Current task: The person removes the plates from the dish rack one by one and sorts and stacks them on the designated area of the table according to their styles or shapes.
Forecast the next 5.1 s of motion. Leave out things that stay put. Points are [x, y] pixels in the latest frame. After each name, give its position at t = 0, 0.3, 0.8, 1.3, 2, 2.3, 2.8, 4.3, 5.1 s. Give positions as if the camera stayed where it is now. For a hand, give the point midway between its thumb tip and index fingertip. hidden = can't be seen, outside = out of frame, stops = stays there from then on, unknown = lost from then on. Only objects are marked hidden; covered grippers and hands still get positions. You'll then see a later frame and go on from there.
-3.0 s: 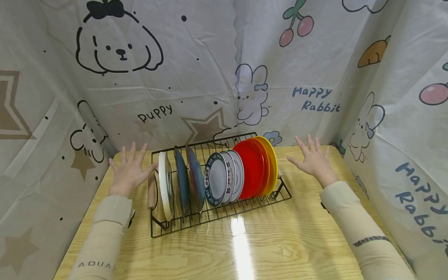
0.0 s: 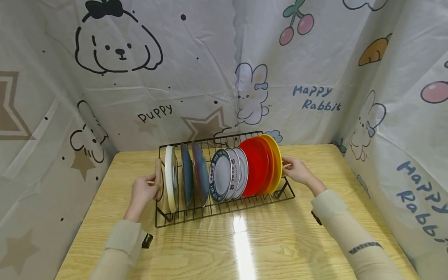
black wire dish rack: [223, 183] [226, 179] [232, 173] [236, 170] [239, 167] [239, 165] stops
white and yellow plate: [171, 179] [176, 175] [183, 169] [187, 166] [191, 162] [191, 161] [192, 159] stops
blue floral plate: [188, 175] [191, 172] [197, 167] [202, 164] [206, 160] [207, 159] stops
blue floral plate: [201, 173] [204, 171] [211, 165] [215, 162] [218, 159] stops
left hand: [157, 177] [161, 172] [168, 166] [172, 162] [177, 158] [177, 158] [179, 157] [191, 148] [191, 154]
right hand: [273, 162] [276, 162] [281, 160] [285, 160] [286, 157] stops

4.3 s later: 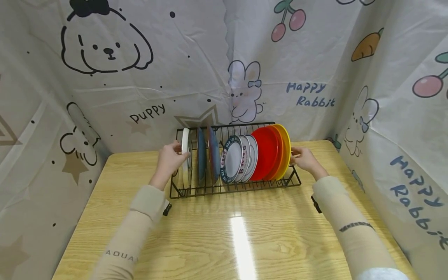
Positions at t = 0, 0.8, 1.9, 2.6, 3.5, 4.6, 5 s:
white and yellow plate: [186, 159] [186, 157] [177, 153] [142, 132] [137, 156] [136, 168] [138, 170]
left hand: [184, 148] [184, 154] [169, 146] [131, 133] [136, 167] [143, 175] [149, 181]

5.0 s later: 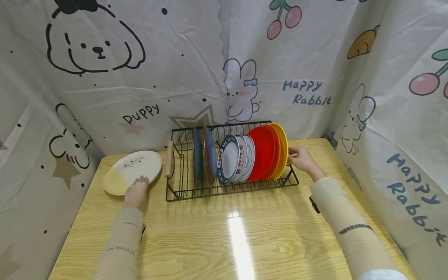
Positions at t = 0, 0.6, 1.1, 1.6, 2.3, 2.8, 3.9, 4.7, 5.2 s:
blue floral plate: [197, 158] [197, 158] [197, 158] [197, 158] [197, 158] [197, 158] [196, 157] [191, 157] [184, 150]
left hand: [144, 183] [148, 183] [150, 184] [149, 177] [168, 139] [190, 150] [196, 162] [190, 159] [181, 154]

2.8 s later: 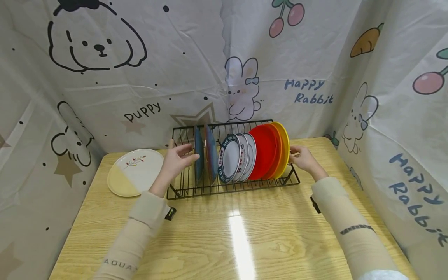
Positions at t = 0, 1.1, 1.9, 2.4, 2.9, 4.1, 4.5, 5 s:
blue floral plate: [199, 156] [197, 155] [192, 156] [185, 148] [171, 134] [120, 172] [108, 196] [99, 218]
left hand: [191, 148] [197, 161] [191, 158] [182, 153] [171, 139] [128, 184] [116, 208] [110, 228]

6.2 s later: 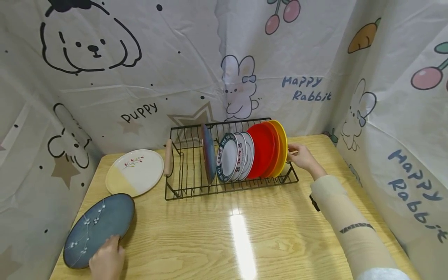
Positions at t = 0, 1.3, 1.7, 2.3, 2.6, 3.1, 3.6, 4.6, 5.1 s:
blue floral plate: [209, 154] [209, 154] [209, 154] [209, 154] [209, 154] [209, 154] [209, 154] [203, 154] [200, 154]
left hand: [117, 238] [131, 240] [139, 220] [155, 162] [180, 150] [205, 151] [209, 154] [199, 153] [194, 151]

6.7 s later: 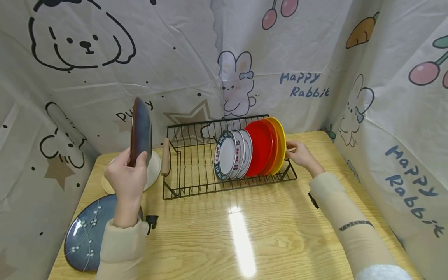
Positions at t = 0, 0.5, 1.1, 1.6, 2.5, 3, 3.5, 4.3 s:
blue floral plate: [141, 135] [113, 161] [95, 198] [93, 219] [98, 228] [102, 230] stops
left hand: [142, 150] [121, 172] [105, 208] [102, 231] [109, 240] [116, 244] [121, 243] [129, 241]

